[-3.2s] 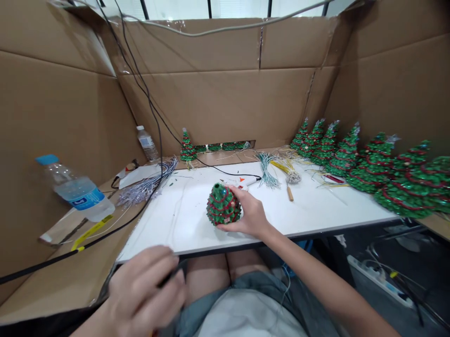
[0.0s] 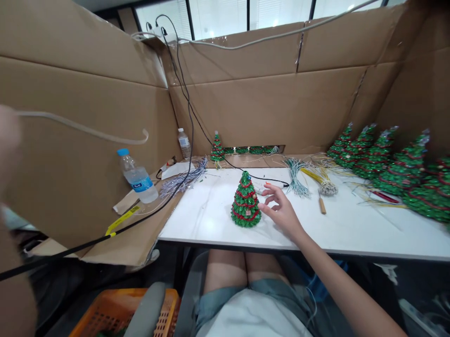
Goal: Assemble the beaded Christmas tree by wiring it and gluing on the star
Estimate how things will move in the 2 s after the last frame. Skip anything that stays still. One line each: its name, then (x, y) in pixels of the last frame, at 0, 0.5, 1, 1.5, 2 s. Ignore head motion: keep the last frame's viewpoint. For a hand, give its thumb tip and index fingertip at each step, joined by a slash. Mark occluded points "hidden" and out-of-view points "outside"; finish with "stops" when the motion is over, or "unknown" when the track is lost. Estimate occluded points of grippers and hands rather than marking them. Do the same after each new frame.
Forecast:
clear star topper with wires: hidden (190, 295) (236, 234) (257, 210) (261, 208)
right hand: (259, 204)/(264, 188) (233, 255)/(242, 248) (239, 225)/(240, 232) (259, 200)/(260, 209) (262, 199)/(258, 209)

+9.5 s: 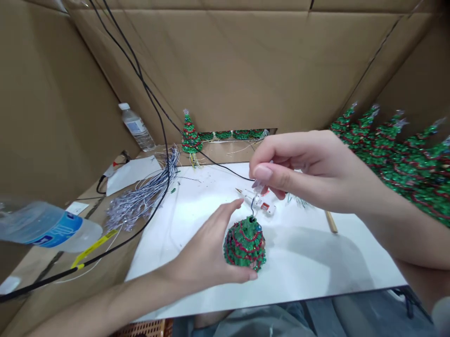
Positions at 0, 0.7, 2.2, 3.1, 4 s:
green beaded Christmas tree: (245, 244) (236, 217) (225, 217) (223, 196) (220, 186)
clear star topper with wires: (260, 184) (257, 158) (225, 183) (219, 163) (219, 163)
white hot glue gun: (259, 203) (259, 203) (259, 203) (259, 203) (280, 139)
left hand: (256, 272)/(245, 202) (241, 235)/(236, 200) (216, 232)/(236, 199) (211, 210)/(231, 184) (209, 146)/(209, 139)
right hand: (250, 190)/(262, 191) (258, 131)/(279, 161) (221, 187)/(218, 194) (285, 198)/(263, 193) (268, 157)/(271, 154)

